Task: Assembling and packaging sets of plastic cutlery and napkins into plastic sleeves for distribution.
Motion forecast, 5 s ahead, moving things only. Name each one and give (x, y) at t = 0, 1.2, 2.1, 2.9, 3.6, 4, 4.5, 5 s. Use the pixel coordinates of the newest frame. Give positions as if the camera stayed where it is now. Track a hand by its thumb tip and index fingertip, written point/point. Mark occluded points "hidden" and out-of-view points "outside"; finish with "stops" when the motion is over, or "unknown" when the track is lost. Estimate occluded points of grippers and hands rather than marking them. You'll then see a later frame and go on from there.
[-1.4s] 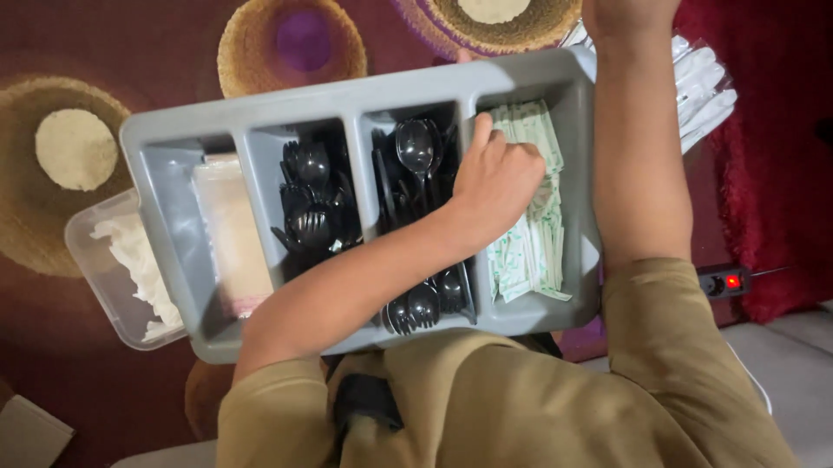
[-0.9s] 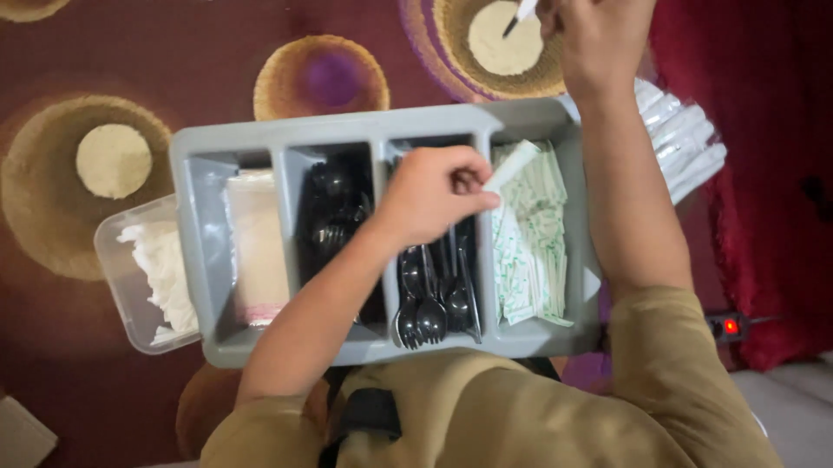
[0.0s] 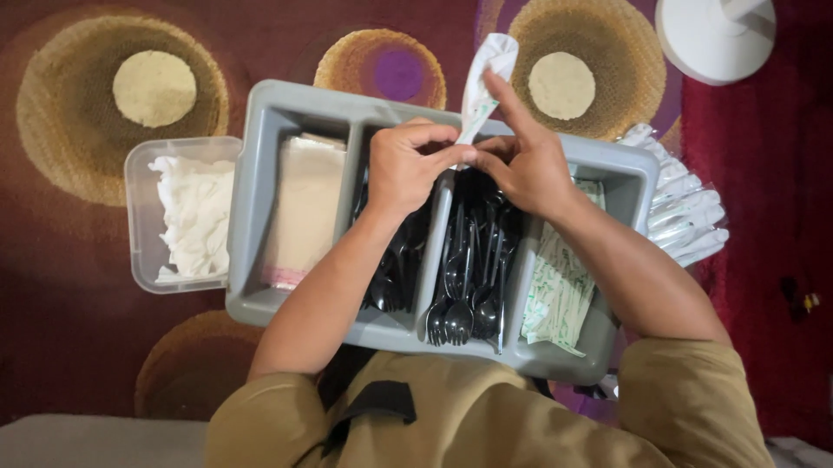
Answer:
napkin-wrapped black utensil: (487, 81) (500, 80) (590, 56) (579, 91) (575, 74) (556, 61) (513, 84) (506, 78)
green-and-white toothpick packet: (476, 120) (488, 115) (574, 82) (577, 97) (558, 103) (535, 108) (500, 144) (491, 133)
clear plastic sleeve: (303, 211) (303, 211) (315, 213) (305, 218) (314, 205) (297, 213) (446, 80) (430, 79)
left hand: (477, 151)/(462, 144) (486, 162)/(462, 154) (307, 191)/(294, 193) (295, 221)/(290, 209) (294, 231)/(297, 227) (290, 174)/(284, 164) (469, 100)/(424, 41) (440, 108)/(378, 67)
right hand: (467, 154)/(491, 77) (478, 139)/(509, 73) (572, 85)/(614, 31) (593, 77)/(579, 88) (565, 88)/(556, 107) (529, 117)/(574, 45) (496, 153)/(511, 75) (486, 145)/(510, 73)

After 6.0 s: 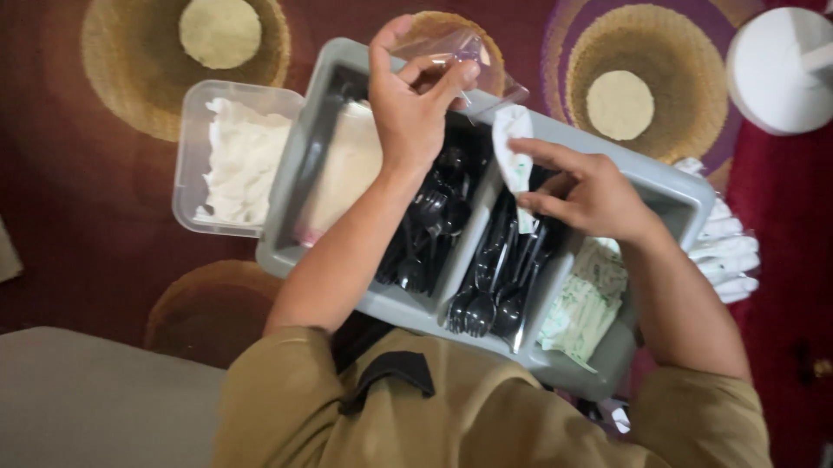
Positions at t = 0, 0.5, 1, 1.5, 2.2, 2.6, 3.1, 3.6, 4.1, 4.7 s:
napkin-wrapped black utensil: (514, 153) (513, 145) (525, 139) (535, 138) (535, 116) (532, 113) (512, 87) (515, 64) (486, 60) (490, 49)
green-and-white toothpick packet: (522, 190) (523, 180) (529, 172) (539, 173) (540, 154) (539, 153) (525, 127) (526, 103) (507, 101) (511, 92)
clear plastic sleeve: (466, 68) (475, 61) (490, 77) (510, 88) (535, 80) (523, 60) (500, 61) (510, 61) (475, 50) (490, 49)
left hand: (472, 65)/(415, 25) (482, 69)/(425, 27) (519, 112)/(482, 45) (520, 123)/(498, 38) (539, 159)/(491, 44) (543, 141)/(528, 115) (536, 126)/(520, 121) (540, 128)/(525, 118) (526, 100)/(510, 102) (541, 124)/(518, 134)
right hand: (522, 203)/(511, 149) (520, 195)/(510, 138) (528, 189)/(528, 136) (540, 186)/(563, 109) (539, 177)/(577, 85) (537, 170)/(584, 86) (530, 169)/(566, 94) (535, 150)/(536, 143) (535, 164)/(557, 125) (541, 155)/(577, 130)

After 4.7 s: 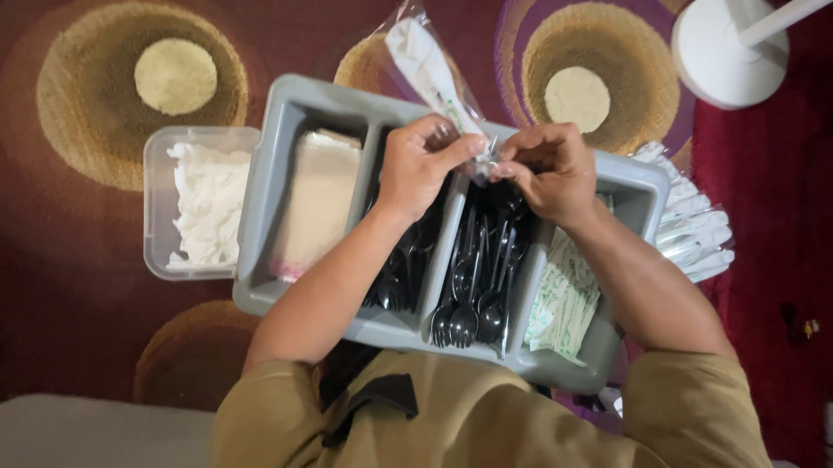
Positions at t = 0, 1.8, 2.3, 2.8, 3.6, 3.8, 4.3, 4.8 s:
napkin-wrapped black utensil: (428, 73) hidden (722, 268) hidden hidden hidden hidden hidden
clear plastic sleeve: (428, 73) hidden (719, 269) hidden hidden hidden hidden hidden
white paper napkin: hidden hidden hidden hidden hidden hidden (185, 168) (251, 138)
left hand: (486, 139)/(467, 151) (487, 160)/(487, 150) (491, 164)/(490, 154) (497, 167)/(498, 159) (398, 133)/(388, 123) (228, 133)/(226, 134) (197, 202)/(191, 199) (219, 128)/(223, 113)

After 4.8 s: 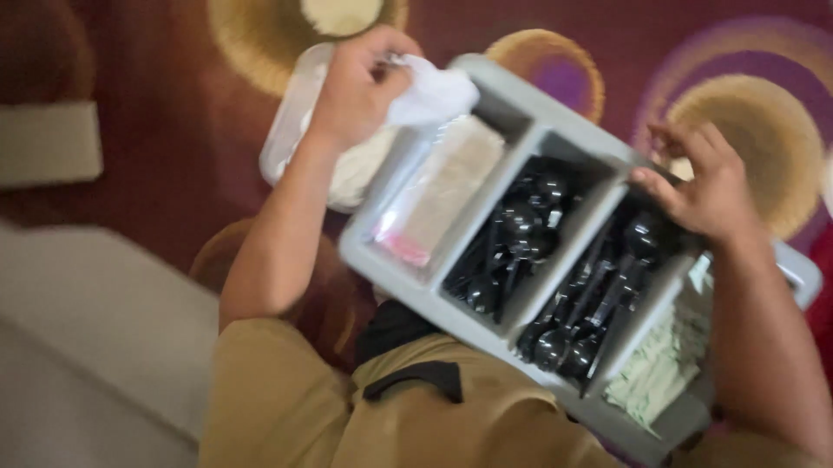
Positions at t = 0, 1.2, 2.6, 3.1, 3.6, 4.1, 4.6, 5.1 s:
white paper napkin: (429, 94) (663, 153) (684, 197) (706, 188) (732, 178) (762, 166) (739, 153) (731, 157)
black plastic spork: hidden hidden hidden hidden hidden (732, 148) (717, 175) (707, 177)
left hand: (406, 72)/(418, 60) (614, 111)/(601, 107) (713, 129)/(685, 134) (641, 282)/(598, 260) (633, 259)/(588, 264) (694, 202)/(680, 192) (691, 202)/(676, 164) (668, 223)/(651, 206)
right hand: (639, 175)/(655, 126) (733, 157)/(767, 147) (689, 214)/(699, 168) unknown

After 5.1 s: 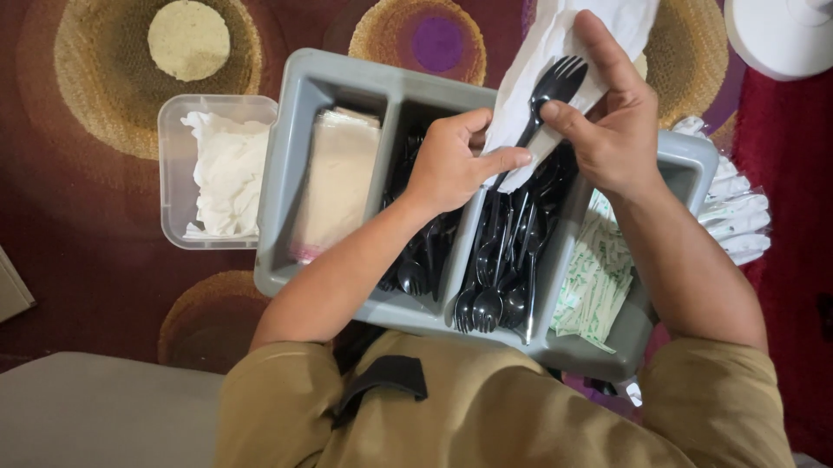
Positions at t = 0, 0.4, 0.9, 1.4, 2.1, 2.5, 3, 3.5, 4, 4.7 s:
white paper napkin: (557, 75) (548, 85) (553, 90) (520, 102) (514, 79) (519, 87) (509, 91) (504, 108) (507, 114) (505, 119)
black plastic spork: (545, 101) (542, 113) (535, 116) (504, 139) (496, 117) (499, 125) (492, 124) (491, 134) (492, 139) (494, 145)
left hand: (529, 158)/(513, 146) (522, 164)/(515, 120) (518, 161)/(507, 150) (509, 144)/(502, 125) (501, 123)/(487, 101) (505, 132)/(492, 105) (490, 110)/(466, 70) (479, 110)/(474, 95) (485, 116)/(482, 96) (480, 117)/(479, 101)
right hand: (544, 107)/(587, 23) (559, 101)/(604, 21) (570, 110)/(594, 38) (515, 160)/(505, 118) (633, 96)/(619, 23) (545, 153)/(511, 88) (499, 154)/(490, 105) (486, 156)/(481, 129) (483, 166)/(483, 157) (566, 81)/(537, 50)

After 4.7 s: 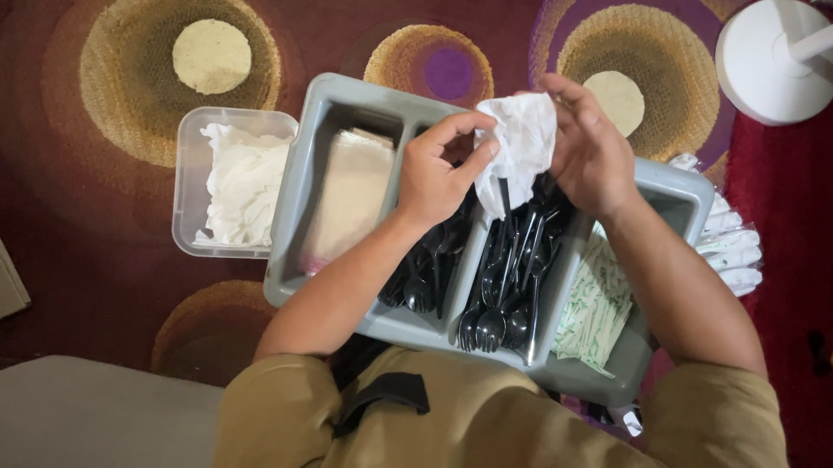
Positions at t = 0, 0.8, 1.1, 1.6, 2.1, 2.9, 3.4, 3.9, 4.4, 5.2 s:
white paper napkin: (515, 146) (512, 178) (515, 184) (531, 147) (545, 139) (543, 131) (550, 126) (553, 123) (547, 132) (538, 112)
black plastic spork: (504, 169) (511, 182) (513, 187) (531, 150) (545, 140) (540, 134) (547, 127) (550, 126) (544, 135) (535, 115)
left hand: (492, 143)/(492, 128) (507, 162)/(517, 141) (514, 168)/(519, 129) (501, 168)/(505, 153) (518, 181)/(518, 163) (500, 161)/(503, 158) (493, 153)/(510, 137) (507, 164)/(516, 139) (502, 173)/(504, 162) (487, 155)/(490, 144)
right hand: (574, 115)/(546, 85) (522, 153)/(534, 115) (517, 164)/(514, 144) (551, 123)/(557, 120) (565, 123)/(569, 113) (556, 119)/(565, 116) (552, 122)/(560, 119) (569, 117)/(581, 117) (564, 120)/(581, 125) (617, 223)/(612, 224)

